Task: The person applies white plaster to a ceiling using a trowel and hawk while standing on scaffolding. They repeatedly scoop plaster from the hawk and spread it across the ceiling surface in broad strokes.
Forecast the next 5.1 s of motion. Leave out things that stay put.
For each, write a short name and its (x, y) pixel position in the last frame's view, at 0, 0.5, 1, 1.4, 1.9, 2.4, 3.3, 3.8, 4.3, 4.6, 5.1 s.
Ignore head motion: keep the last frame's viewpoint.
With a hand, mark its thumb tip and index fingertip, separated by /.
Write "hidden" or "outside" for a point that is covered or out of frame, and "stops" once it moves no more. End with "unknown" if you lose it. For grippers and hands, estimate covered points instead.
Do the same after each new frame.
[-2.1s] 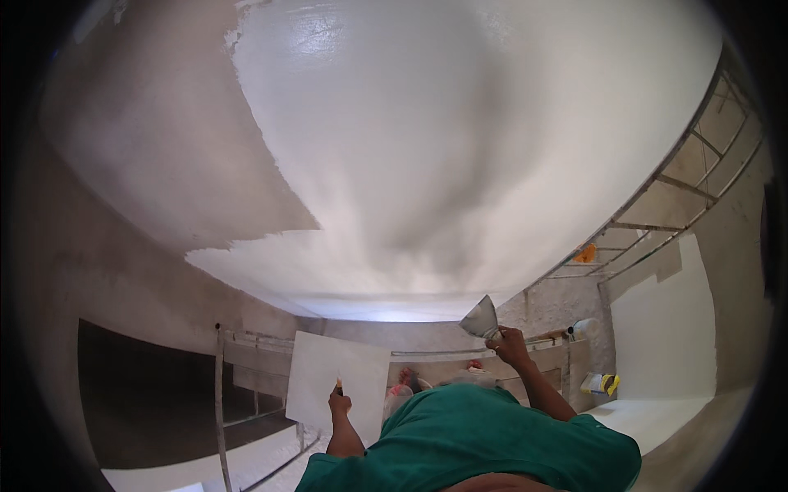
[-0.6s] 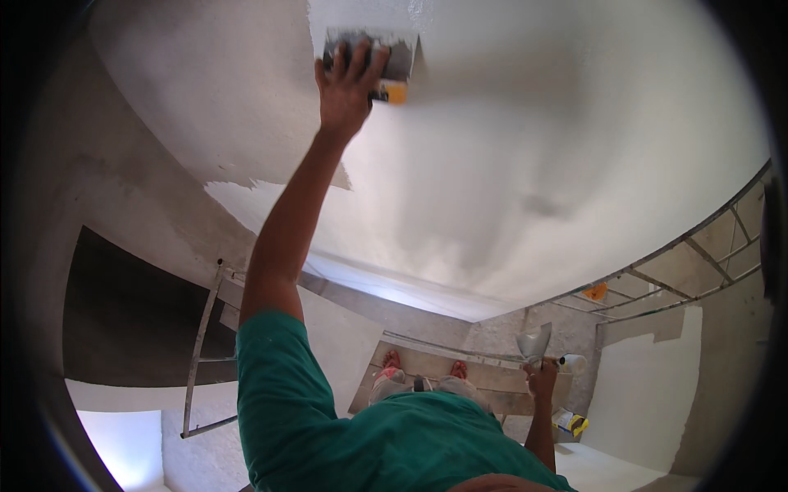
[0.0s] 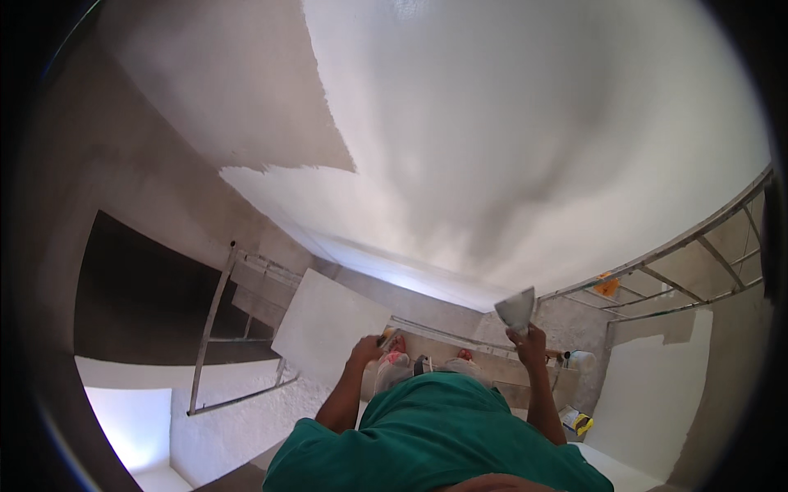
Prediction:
steel trowel with yellow and black handle: (387, 338) (473, 336) (513, 323) (502, 326) (500, 325) (498, 322) (498, 318) (497, 318) (495, 318) (497, 318) (502, 322)
metal putty knife: (517, 312) (490, 316) (557, 319) (548, 323) (545, 323) (544, 319) (546, 311) (545, 312) (542, 310) (542, 307) (547, 312)
left hand: (382, 348)/(385, 339) (459, 336)/(460, 327) (358, 85)/(352, 56) (350, 55)/(348, 26) (356, 50)/(359, 19) (348, 49)/(346, 31) (280, 53)/(270, 29) (278, 54)/(275, 38) (317, 114)/(307, 109) (383, 161)/(375, 129) (379, 142)/(370, 110)
right hand: (507, 333)/(512, 328) (487, 337)/(489, 324) (534, 331)/(540, 331) (526, 335)/(532, 338) (524, 335)/(531, 339) (521, 331)/(529, 333) (521, 328)/(530, 330) (522, 324)/(529, 332) (521, 324)/(528, 331) (522, 324)/(528, 324) (526, 326)/(533, 329)

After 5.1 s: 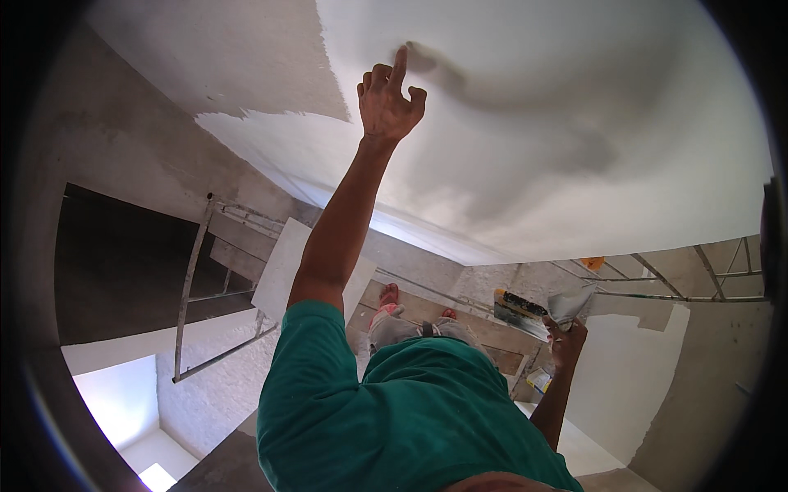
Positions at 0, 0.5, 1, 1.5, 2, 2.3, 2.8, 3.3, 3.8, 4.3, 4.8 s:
steel trowel with yellow and black handle: (521, 311) (520, 313) (521, 313) (520, 312) (519, 311) (520, 313) (471, 284) (341, 94) (372, 90) (396, 87) (415, 86)
metal putty knife: (568, 307) (568, 309) (567, 309) (567, 308) (567, 309) (568, 309) (483, 256) (532, 245) (535, 294) (532, 299) (530, 302)
left hand: (409, 89)/(405, 48) (412, 88)/(408, 49) (409, 89)/(405, 54) (413, 91)/(407, 54) (399, 80)/(390, 47) (294, 15)/(272, 6) (452, 293)/(466, 270) (352, 138)/(357, 110) unknown
right hand: (545, 319)/(551, 322) (545, 319)/(552, 325) (545, 320)/(551, 323) (544, 321)/(550, 321) (544, 321)/(550, 321) (545, 321)/(551, 323) (483, 286)/(486, 274) (510, 265)/(515, 264) (518, 309)/(521, 309) stops

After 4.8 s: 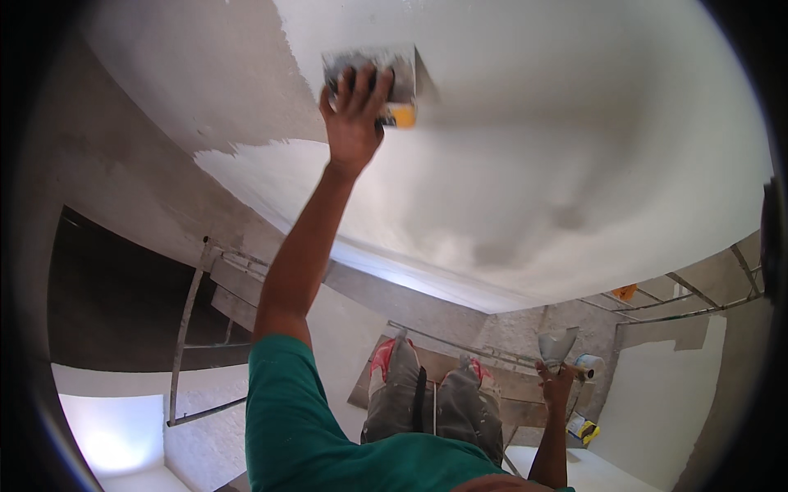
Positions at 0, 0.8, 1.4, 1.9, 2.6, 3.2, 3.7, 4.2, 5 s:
steel trowel with yellow and black handle: (371, 86) (392, 117) (407, 139) (376, 80) outside (360, 49) (389, 99) (382, 165) (377, 238)

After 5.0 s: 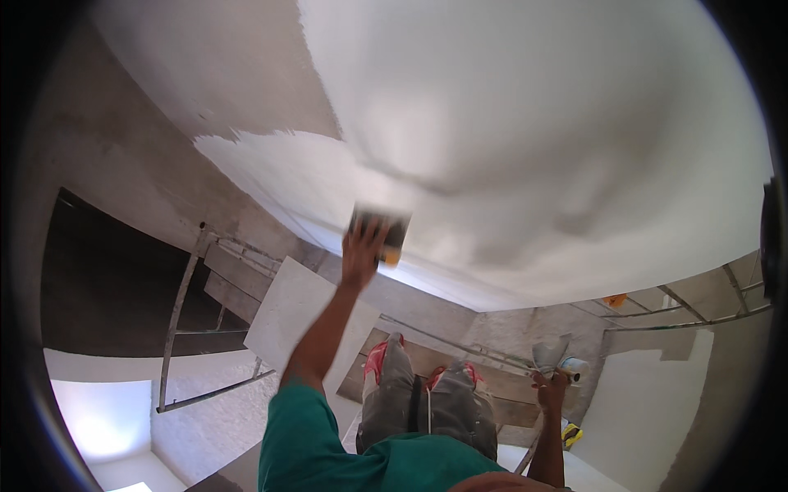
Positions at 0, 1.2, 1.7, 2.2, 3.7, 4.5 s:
steel trowel with yellow and black handle: (378, 235) (344, 391) (342, 346) (332, 418) (370, 491) (341, 385)
metal putty knife: (549, 355) (543, 365) (533, 368) (549, 354) (465, 343) (339, 325)
left hand: (373, 252)/(386, 228) (344, 402)/(343, 392) (337, 365)/(336, 355) (333, 427)/(332, 428) outside/(374, 491) (351, 390)/(349, 390)
right hand: (536, 372)/(537, 372) (536, 394)/(540, 388) (521, 393)/(528, 390) (542, 384)/(549, 381) (486, 355)/(493, 346) (359, 328)/(358, 319)

